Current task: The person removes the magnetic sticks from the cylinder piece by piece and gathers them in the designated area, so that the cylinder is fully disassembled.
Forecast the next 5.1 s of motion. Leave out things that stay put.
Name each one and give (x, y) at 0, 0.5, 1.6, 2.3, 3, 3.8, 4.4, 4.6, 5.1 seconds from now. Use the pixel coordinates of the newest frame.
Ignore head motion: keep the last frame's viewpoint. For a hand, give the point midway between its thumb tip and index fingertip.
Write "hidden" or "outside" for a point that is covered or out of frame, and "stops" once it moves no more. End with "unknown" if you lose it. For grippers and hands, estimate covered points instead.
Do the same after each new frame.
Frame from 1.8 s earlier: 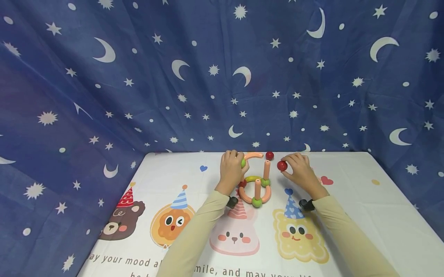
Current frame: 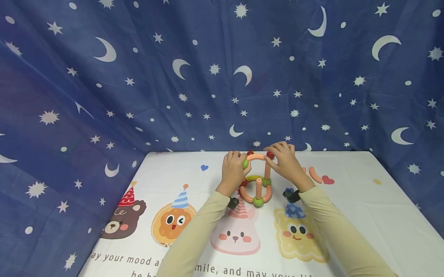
curved peach magnetic stick: (256, 156) (257, 157) (256, 161) (255, 164) (267, 161) (308, 162) (326, 167) (326, 169) (323, 173)
right hand: (263, 155) (259, 161) (260, 163) (259, 165) (271, 165) (310, 166) (332, 174) (333, 175) (328, 177)

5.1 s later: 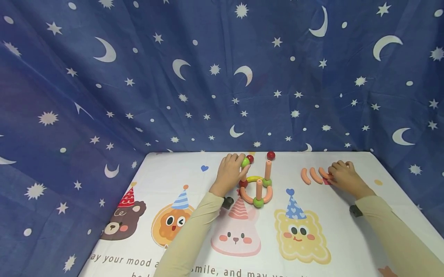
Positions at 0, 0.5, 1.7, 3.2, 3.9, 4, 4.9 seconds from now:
green magnetic ball: (246, 162) (246, 162) (243, 162) (249, 163) (268, 162) (274, 162) (280, 182)
right hand: (329, 177) (328, 180) (275, 160) (249, 163) (268, 164) (274, 164) (280, 183)

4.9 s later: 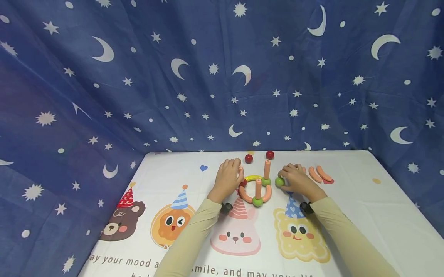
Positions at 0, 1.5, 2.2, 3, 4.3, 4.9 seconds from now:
green magnetic ball: (280, 182) (282, 154) stops
straight peach magnetic stick: (258, 188) (258, 188) (258, 188) (258, 188) (256, 188) (243, 193)
straight peach magnetic stick: (267, 169) (267, 169) (267, 169) (250, 176) hidden (247, 181)
straight peach magnetic stick: (241, 171) (242, 171) (239, 172) (226, 176) (225, 182) (225, 182)
left hand: (240, 167) (241, 170) (239, 174) (223, 177) (253, 181) (237, 188)
right hand: (279, 182) (271, 176) (268, 179) (257, 179) (258, 199) (256, 200)

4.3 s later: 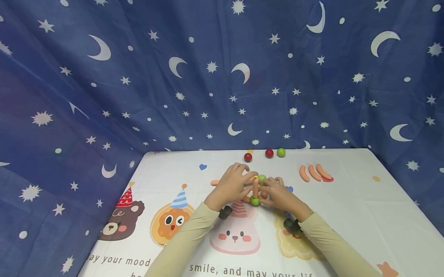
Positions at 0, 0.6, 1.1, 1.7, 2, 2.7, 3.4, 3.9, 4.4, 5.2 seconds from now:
straight peach magnetic stick: (255, 187) (243, 192) (241, 194) (239, 196) (238, 196) (222, 193) (189, 177) (189, 173) stops
left hand: (252, 180) (237, 187) (234, 192) (233, 195) (231, 196) (215, 192) (183, 178) (184, 172) (187, 171) (204, 168)

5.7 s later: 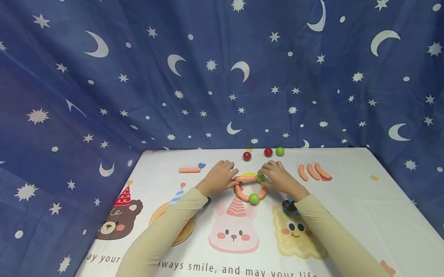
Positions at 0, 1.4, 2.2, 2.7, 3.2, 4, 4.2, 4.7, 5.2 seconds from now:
straight peach magnetic stick: (246, 178) (246, 177) (232, 178) (197, 175) (187, 176) stops
left hand: (236, 178) (240, 178) (224, 177) (191, 176) (180, 175) (182, 177) (186, 175) (216, 181) (216, 182)
right hand: (259, 180) (258, 179) (257, 178) (260, 179) (260, 179) (260, 179) (259, 177) (240, 179) (237, 181)

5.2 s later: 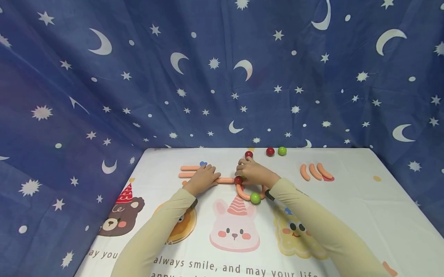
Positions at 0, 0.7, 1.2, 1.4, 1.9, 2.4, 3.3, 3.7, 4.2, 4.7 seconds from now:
straight peach magnetic stick: (223, 180) (223, 181) (223, 180) (223, 180) (221, 182) (197, 180) (189, 182) stops
left hand: (217, 181) (216, 181) (217, 180) (216, 180) (214, 181) (193, 179) (185, 183) (185, 182) (208, 182) (244, 194)
right hand: (239, 180) (237, 181) (237, 182) (237, 182) (237, 181) (237, 181) (237, 182) (237, 181) (248, 179) (264, 191)

